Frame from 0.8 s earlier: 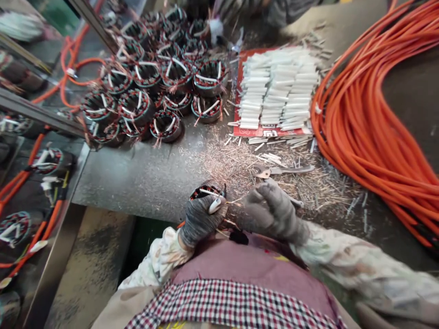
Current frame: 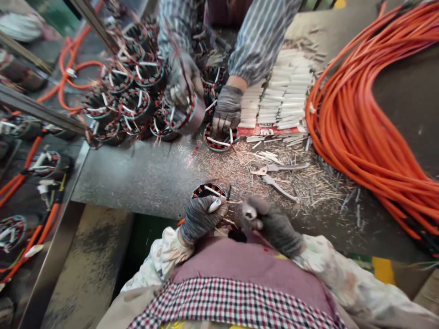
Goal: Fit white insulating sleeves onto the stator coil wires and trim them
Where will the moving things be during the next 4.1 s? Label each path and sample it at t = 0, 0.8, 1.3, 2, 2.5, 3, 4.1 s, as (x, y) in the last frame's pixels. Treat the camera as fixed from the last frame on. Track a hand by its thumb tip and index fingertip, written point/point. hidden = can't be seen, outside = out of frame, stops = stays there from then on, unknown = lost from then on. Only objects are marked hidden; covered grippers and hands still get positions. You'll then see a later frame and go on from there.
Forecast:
ring stator with copper coils: (208, 198) (204, 210) (211, 206) (211, 204) (213, 204) (213, 205) (215, 209)
orange power cable: (181, 222) (173, 229) (176, 225) (179, 220) (181, 220) (181, 219) hidden
left hand: (222, 205)/(223, 204) (208, 222)/(210, 213) (219, 199)/(221, 196) (224, 201)/(228, 193) (224, 202)/(229, 193) (224, 203)/(228, 194) (213, 194)/(212, 193)
right hand: (245, 193)/(245, 216) (211, 199)/(213, 184) (225, 195)/(221, 193) (231, 205)/(228, 186) (239, 199)/(236, 194) unknown

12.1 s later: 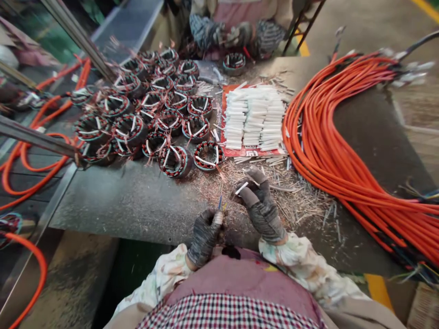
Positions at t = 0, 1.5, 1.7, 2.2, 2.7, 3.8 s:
orange power cable: (215, 228) (223, 233) (223, 233) (222, 229) (222, 228) (220, 246)
thin white insulating sleeves: (241, 188) (253, 185) (253, 186) (232, 210) hidden hidden
left hand: (227, 209)/(225, 220) (232, 223)/(226, 235) (232, 222)/(227, 231) (232, 216)/(230, 208) (229, 217)/(231, 215) (217, 219)/(233, 230)
right hand: (242, 190)/(249, 173) (252, 187)/(261, 170) (253, 187)/(263, 170) (232, 209)/(225, 194) (273, 143)/(268, 128) (231, 200)/(226, 182)

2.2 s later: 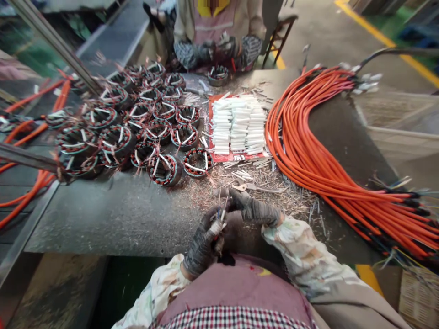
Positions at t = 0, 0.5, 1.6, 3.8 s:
ring stator with copper coils: (164, 170) (164, 170) (164, 170) (179, 222)
orange power cable: (215, 234) (214, 233) (212, 251) hidden
left hand: (223, 220)/(222, 212) (220, 221)/(223, 219) (208, 224)/(225, 234) unknown
right hand: (223, 212)/(216, 198) (257, 147)/(253, 133) (221, 204)/(215, 186) (206, 233)/(205, 220)

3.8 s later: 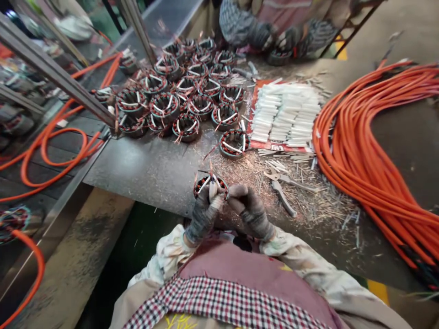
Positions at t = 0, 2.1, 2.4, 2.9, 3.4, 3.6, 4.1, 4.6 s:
ring stator with copper coils: (210, 190) (216, 196) (216, 196) (212, 197) (216, 200) (217, 200) (217, 203) (219, 205)
wide white insulating sleeve: hidden (222, 218) (199, 211) (213, 191) (224, 197) (224, 197) (224, 207) (228, 210)
right hand: (236, 204)/(236, 193) (251, 216)/(248, 215) (241, 215)/(248, 244) unknown

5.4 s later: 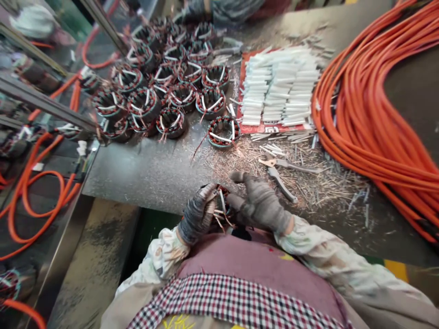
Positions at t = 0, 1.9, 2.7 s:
ring stator with copper coils: (218, 201) (217, 201) (209, 190)
left hand: (212, 202)/(214, 188) (228, 198)/(232, 194) (208, 192)/(209, 180)
right hand: (228, 200)/(231, 182) (244, 194)/(246, 195) (272, 185)/(275, 166)

